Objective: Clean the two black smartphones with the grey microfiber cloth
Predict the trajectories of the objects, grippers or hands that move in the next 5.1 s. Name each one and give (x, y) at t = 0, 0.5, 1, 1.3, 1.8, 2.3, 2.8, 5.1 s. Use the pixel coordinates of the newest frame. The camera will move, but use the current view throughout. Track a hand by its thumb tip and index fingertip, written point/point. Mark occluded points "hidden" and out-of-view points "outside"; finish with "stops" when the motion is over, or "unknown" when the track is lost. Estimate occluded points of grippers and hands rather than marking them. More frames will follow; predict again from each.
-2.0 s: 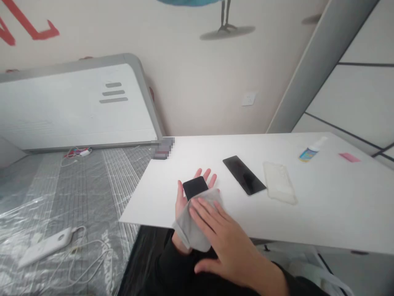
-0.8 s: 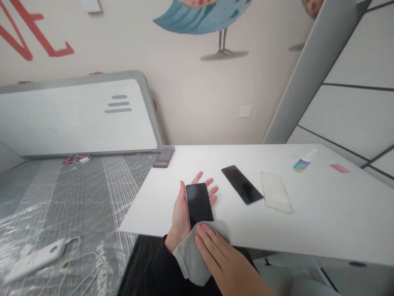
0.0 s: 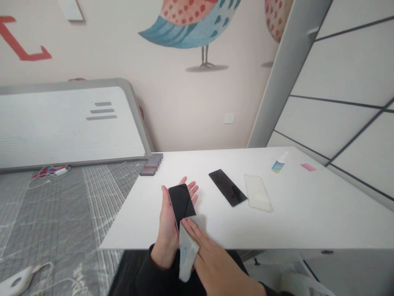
black smartphone with pink edges: (183, 210) (197, 236) (197, 211) (198, 229) (196, 216) (190, 213) (184, 217) (201, 233)
grey microfiber cloth: (190, 244) (197, 213) (197, 240) (201, 229) (199, 241) (198, 241) (291, 187) (295, 189)
left hand: (168, 186)/(187, 179) (181, 189)/(200, 187) (183, 185)/(206, 186) (184, 187)/(206, 190) (181, 186)/(204, 184) (176, 189)/(196, 184) (164, 192)/(183, 185) (177, 209)/(187, 199)
right hand: (178, 277)/(176, 226) outside/(186, 212) outside/(187, 226) outside/(190, 224) outside/(189, 226) (191, 264)/(184, 230) (301, 192)/(294, 182) (210, 250)/(208, 224)

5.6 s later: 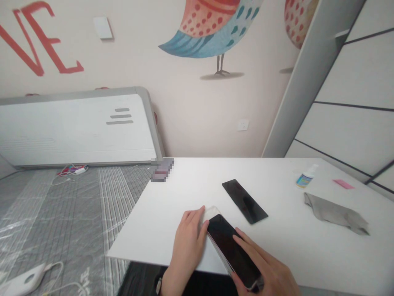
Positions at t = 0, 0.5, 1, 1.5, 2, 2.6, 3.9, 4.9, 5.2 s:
black smartphone with pink edges: (233, 250) (226, 240) (227, 234) (220, 238) (220, 222) (201, 207) (197, 210) stops
black smartphone with square corners: (244, 201) (244, 201) (244, 201) (244, 201) (244, 201) (245, 201) (226, 206) stops
grey microfiber cloth: (336, 213) (336, 213) (336, 213) (336, 213) (336, 213) (336, 213) (291, 198) (222, 217) (225, 195)
clear phone case: (217, 226) (224, 241) (225, 237) (219, 237) (220, 222) (201, 208) hidden hidden hidden
left hand: (210, 222)/(208, 209) (209, 220)/(208, 210) (203, 221)/(207, 212) (200, 214)/(201, 206) (227, 249)/(226, 239) (197, 222)/(196, 215) (231, 265)/(233, 238) (238, 269)/(233, 239) (235, 268)/(229, 236)
right hand: (243, 267)/(234, 236) (232, 258)/(228, 231) (233, 250)/(228, 224) (237, 254)/(225, 232) (230, 242)/(224, 229) (250, 223)/(247, 208) (290, 202)/(284, 203) (222, 244)/(208, 216) (220, 215)/(213, 193)

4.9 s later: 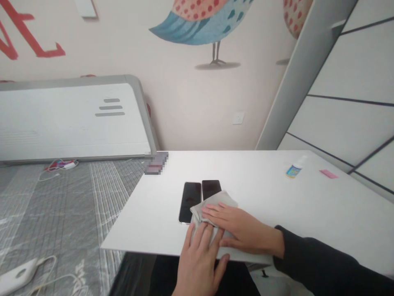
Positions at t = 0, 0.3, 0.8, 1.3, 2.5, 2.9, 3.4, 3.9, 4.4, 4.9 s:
black smartphone with pink edges: (190, 201) (190, 201) (190, 201) (190, 201) (189, 198) (180, 191) (187, 192) stops
black smartphone with square corners: (212, 191) (212, 191) (213, 212) (218, 198) (216, 207) (201, 191) stops
grey microfiber cloth: (214, 206) (217, 185) (221, 193) (198, 202) (250, 183) (256, 191) (247, 211) (255, 201) (265, 207) (271, 236)
left hand: (229, 253)/(225, 226) (226, 252)/(221, 224) (218, 259)/(217, 227) (215, 262)/(215, 230) (210, 239)/(222, 215) (200, 211)/(204, 197) (230, 209)/(234, 208) (249, 226)/(245, 191) (236, 215)/(241, 207) (241, 239)/(245, 240)
right hand: (215, 232)/(201, 207) (213, 205)/(206, 185) (216, 223)/(207, 196) (192, 216)/(183, 201) (252, 178)/(248, 181) (253, 180)/(247, 186) (242, 197)/(246, 209) (257, 189)/(261, 195) (265, 206)/(255, 211) (292, 228)/(287, 245)

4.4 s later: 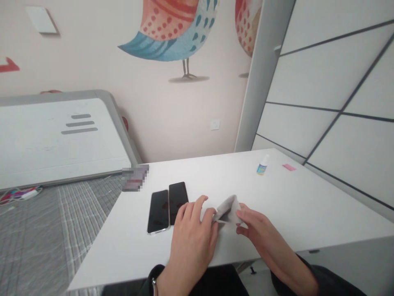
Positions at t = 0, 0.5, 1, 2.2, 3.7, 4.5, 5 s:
grey microfiber cloth: (227, 212) (232, 238) (219, 192) (220, 216) (220, 204) (220, 200) (227, 221)
left hand: (212, 222)/(215, 214) (217, 245)/(220, 245) (207, 185)/(210, 187) (199, 211)/(203, 202) (198, 210)/(197, 194) (211, 195)/(212, 186) (217, 236)/(212, 228)
right hand: (232, 209)/(228, 215) (254, 226)/(253, 242) (236, 185)/(235, 175) (232, 201)/(232, 205) (229, 197)/(227, 194) (228, 184)/(228, 187) (243, 223)/(242, 228)

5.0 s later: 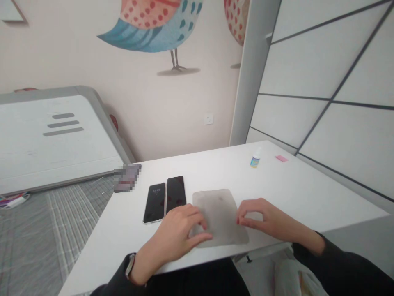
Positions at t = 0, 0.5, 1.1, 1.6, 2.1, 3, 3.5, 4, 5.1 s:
black smartphone with square corners: (176, 194) (176, 194) (176, 194) (176, 194) (176, 194) (176, 194) (176, 194) (176, 194) (196, 226)
grey microfiber cloth: (219, 217) (212, 202) (213, 202) (213, 202) (213, 202) (213, 202) (213, 202) (213, 202) (232, 181)
small spray bottle: (255, 159) (255, 159) (256, 156) (242, 195) (228, 191) (230, 192) (264, 158) (259, 164) (259, 164)
left hand: (210, 232)/(205, 225) (210, 218)/(206, 193) (152, 189)/(152, 181) (153, 192)/(153, 183) (153, 192)/(154, 184) (154, 193)/(155, 186) (153, 193)/(153, 185) (165, 215)/(165, 197) (190, 253)/(184, 225)
right hand: (234, 217)/(235, 222) (218, 210)/(211, 188) (246, 158)/(250, 156) (235, 187)/(222, 172) (222, 191)/(213, 184) (225, 189)/(218, 181) (254, 158)/(261, 157) (261, 168)/(269, 162) (243, 179)/(246, 189)

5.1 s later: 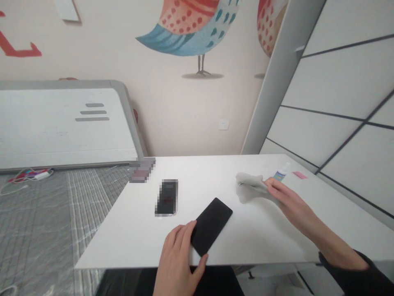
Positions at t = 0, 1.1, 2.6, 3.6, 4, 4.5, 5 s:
black smartphone with square corners: (210, 225) (227, 212) (204, 242) (229, 208) (209, 231) (208, 234) (229, 210)
grey microfiber cloth: (252, 187) (213, 229) (223, 223) (214, 228) (226, 211) (219, 215) (215, 228)
left hand: (197, 252)/(195, 222) (206, 252)/(198, 220) (204, 252)/(196, 221) (200, 251)/(197, 220) (204, 250)/(197, 220) stops
right hand: (264, 187)/(265, 198) (211, 272)/(204, 223) (219, 269)/(211, 222) (211, 275)/(204, 222) (212, 267)/(209, 216) (214, 271)/(207, 220) (213, 285)/(202, 228)

